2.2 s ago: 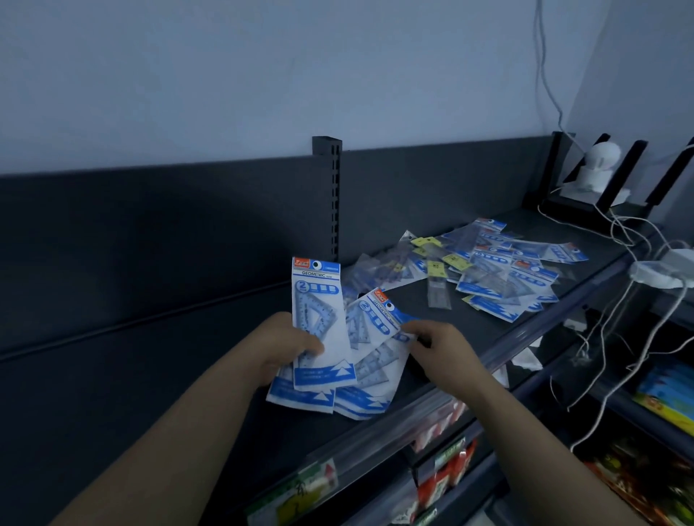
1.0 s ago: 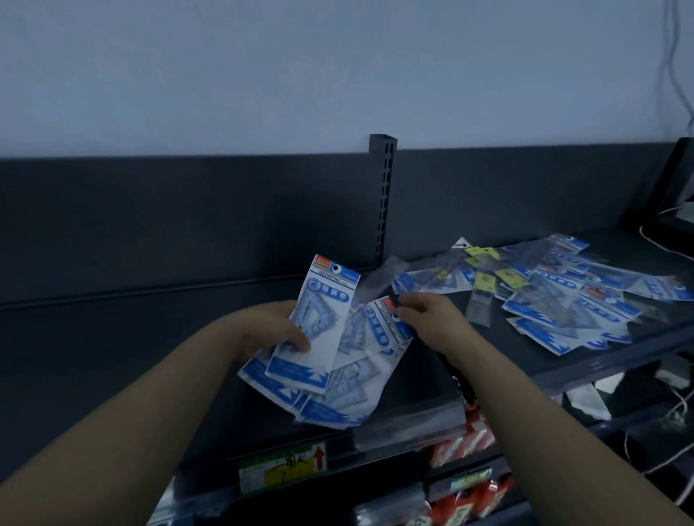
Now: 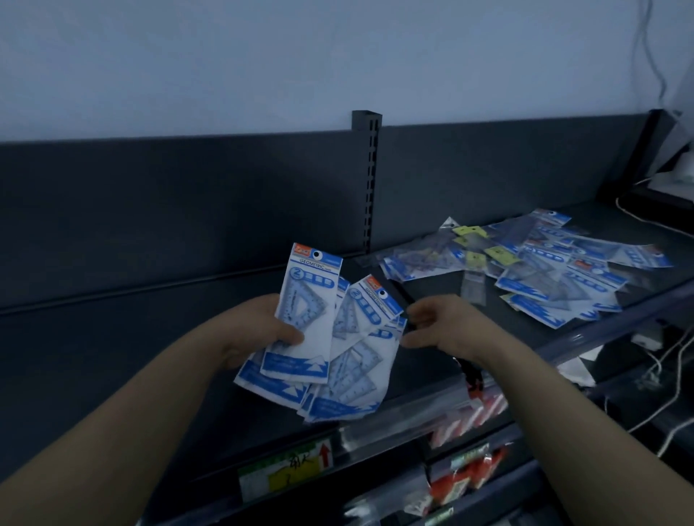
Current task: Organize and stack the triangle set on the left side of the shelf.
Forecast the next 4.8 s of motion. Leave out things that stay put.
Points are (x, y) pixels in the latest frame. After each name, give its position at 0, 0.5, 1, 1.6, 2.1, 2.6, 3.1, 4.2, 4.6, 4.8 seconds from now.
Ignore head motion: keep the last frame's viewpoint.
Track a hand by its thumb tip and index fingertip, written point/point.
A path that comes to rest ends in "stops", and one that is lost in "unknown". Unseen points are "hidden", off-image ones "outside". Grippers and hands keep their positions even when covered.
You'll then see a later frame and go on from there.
bunch of blue-and-white triangle set packs: (322, 342) (319, 332) (318, 325) (322, 322) (249, 333) (62, 369) (89, 360) (26, 362) stops
left hand: (299, 340)/(311, 322) (304, 350)/(307, 326) (315, 347)/(315, 324) (328, 346)/(327, 330) (223, 371)/(221, 347) outside outside (332, 304)/(325, 289) (413, 263)/(403, 254) (427, 255)/(402, 239)
right hand: (399, 343)/(405, 317) (394, 349)/(398, 334) (393, 352)/(386, 337) (399, 353)/(393, 331) (301, 346)/(293, 335) (46, 396)/(1, 390) (39, 375)/(61, 344) (397, 313)/(403, 292) (477, 280)/(475, 264) (479, 282)/(477, 268)

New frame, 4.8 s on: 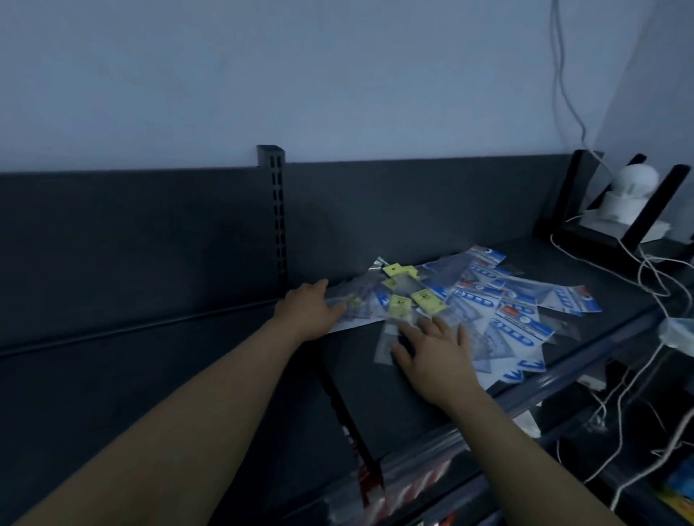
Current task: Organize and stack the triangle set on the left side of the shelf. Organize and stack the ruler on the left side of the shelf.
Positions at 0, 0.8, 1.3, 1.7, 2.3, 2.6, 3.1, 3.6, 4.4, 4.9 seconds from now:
bunch of clear packaged rulers: (349, 297) (315, 331) (326, 331) (310, 333) outside hidden hidden hidden hidden hidden
left hand: (345, 304)/(323, 283) (332, 331)/(312, 329) (327, 341)/(322, 339) (298, 348)/(308, 332) outside unknown
right hand: (396, 337)/(398, 318) (396, 337)/(401, 322) (399, 331)/(396, 326) (343, 346)/(338, 333) (16, 459)/(2, 443) outside unknown

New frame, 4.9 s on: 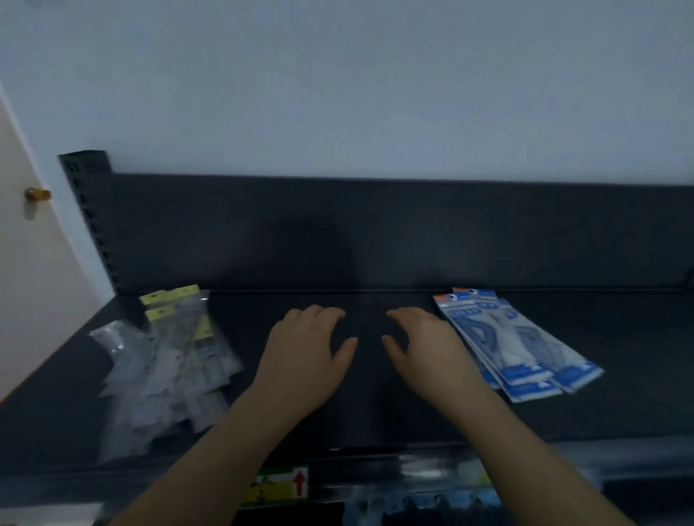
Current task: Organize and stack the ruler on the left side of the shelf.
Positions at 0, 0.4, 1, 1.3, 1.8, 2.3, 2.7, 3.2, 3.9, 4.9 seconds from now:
left hand: (359, 331)/(347, 303) (589, 344)/(567, 315) outside outside outside outside outside outside outside outside
right hand: (383, 335)/(386, 308) (610, 353)/(602, 327) outside outside outside outside outside outside outside outside

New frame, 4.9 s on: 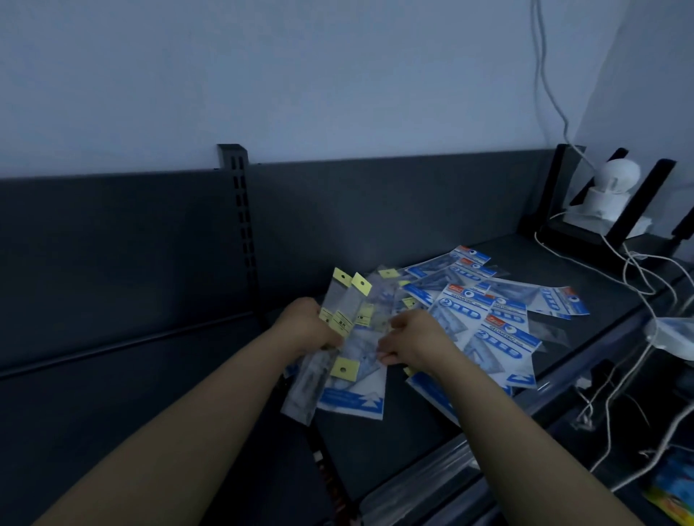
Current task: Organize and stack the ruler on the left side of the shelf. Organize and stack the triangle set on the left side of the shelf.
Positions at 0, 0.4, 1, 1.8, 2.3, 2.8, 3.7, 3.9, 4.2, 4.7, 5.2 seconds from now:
bunch of yellow-tagged clear rulers: (345, 336) (340, 338) (267, 351) hidden hidden hidden hidden hidden hidden hidden hidden
left hand: (343, 343)/(337, 330) (331, 346)/(334, 336) (263, 339)/(266, 337) unknown
right hand: (380, 352)/(391, 338) (371, 353)/(376, 326) (302, 353)/(298, 328) unknown

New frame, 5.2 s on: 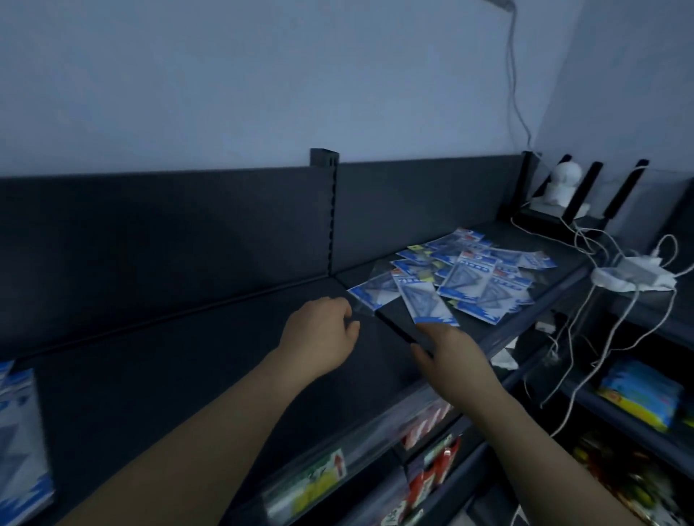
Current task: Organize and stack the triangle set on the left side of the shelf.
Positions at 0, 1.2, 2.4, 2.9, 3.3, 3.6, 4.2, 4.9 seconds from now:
bunch of blue-and-white triangle set packs: (461, 287) (458, 282) (421, 287) (422, 296) (416, 290) (393, 286) (178, 372) outside
left hand: (356, 317)/(349, 316) (422, 291)/(407, 267) (389, 293)/(381, 283) (409, 310)/(394, 293) (404, 307)/(406, 290) (372, 303)/(388, 285) (146, 384)/(145, 364) outside
right hand: (414, 342)/(416, 333) (466, 298)/(457, 292) (441, 307)/(443, 294) (437, 317)/(444, 290) (427, 306)/(444, 279) (402, 301)/(410, 276) (204, 369)/(201, 329) (17, 445)/(25, 408)

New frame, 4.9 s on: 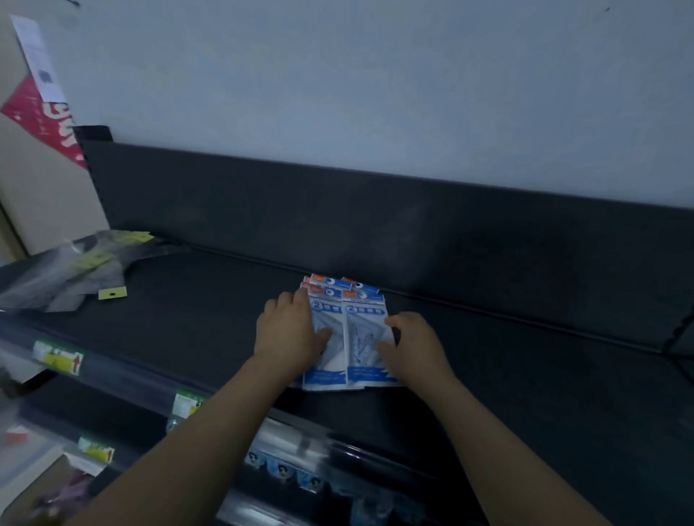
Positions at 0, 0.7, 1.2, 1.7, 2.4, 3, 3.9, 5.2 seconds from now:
left hand: (329, 327)/(305, 295) (577, 369)/(568, 344) outside outside outside outside outside outside
right hand: (378, 340)/(384, 321) (609, 400)/(617, 375) outside outside outside outside outside outside

